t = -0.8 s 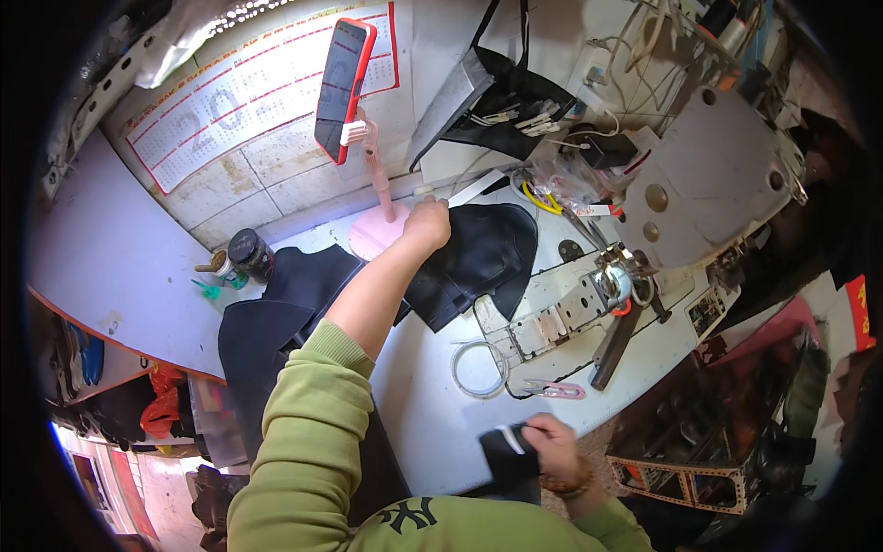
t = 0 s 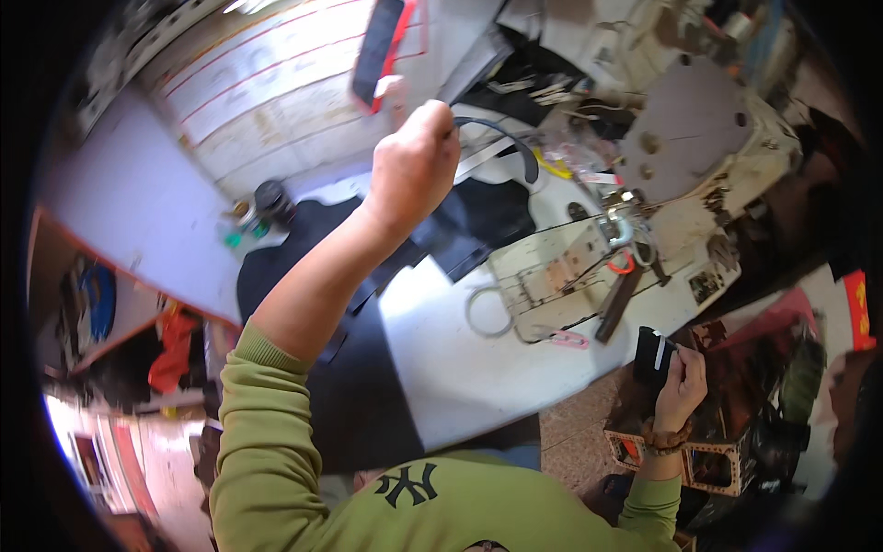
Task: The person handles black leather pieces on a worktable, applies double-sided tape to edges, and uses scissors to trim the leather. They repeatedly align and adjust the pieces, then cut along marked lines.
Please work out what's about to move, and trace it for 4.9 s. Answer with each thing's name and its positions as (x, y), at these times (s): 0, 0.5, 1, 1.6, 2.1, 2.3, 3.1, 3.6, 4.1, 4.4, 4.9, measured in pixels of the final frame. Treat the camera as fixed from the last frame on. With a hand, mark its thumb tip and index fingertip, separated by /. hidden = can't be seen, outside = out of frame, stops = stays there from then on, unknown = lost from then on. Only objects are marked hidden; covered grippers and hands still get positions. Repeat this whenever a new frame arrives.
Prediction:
small rectangular black leather piece: (653, 357) (457, 394) (484, 390) (453, 397) (372, 403) (381, 409) stops
large wing-shaped black leather piece: (494, 135) (294, 358) (297, 353) (297, 353) (304, 384) (315, 398) (316, 393) stops
white tape backing strip: (660, 355) (458, 374) (465, 392) hidden hidden hidden hidden hidden hidden hidden hidden
left hand: (453, 130)/(442, 130) (301, 439)/(276, 427) (472, 425)/(478, 421) (353, 459)/(349, 435) (321, 469)/(317, 458) (352, 473)/(352, 454) (348, 457)/(351, 427) stops
right hand: (680, 355)/(680, 349) (473, 367)/(470, 363) (498, 364)/(496, 357) (452, 366)/(451, 363) (365, 380)/(363, 373) (374, 385)/(370, 377) (393, 433)/(370, 409) (385, 427)/(366, 407) stops

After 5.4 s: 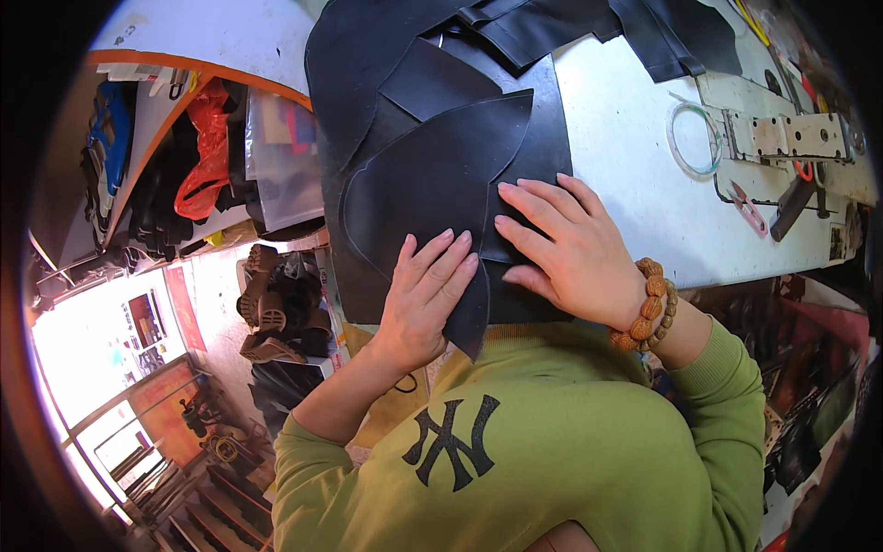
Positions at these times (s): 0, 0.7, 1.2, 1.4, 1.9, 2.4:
small rectangular black leather piece: (530, 226) (527, 228) (530, 228) (546, 230) (555, 242) (567, 233)
large wing-shaped black leather piece: (425, 184) (434, 178) (432, 182) (428, 187) (431, 198) (443, 194)
left hand: (465, 304)/(471, 256) (452, 300)/(467, 258) (459, 302)/(472, 260) (471, 327)/(478, 265) (558, 239)/(536, 145) (573, 230)/(556, 141)
right hand: (522, 263)/(510, 226) (516, 236)/(499, 220) (516, 237)/(499, 218) (507, 256)/(483, 228) (579, 248)/(572, 205) (630, 244)/(637, 199)

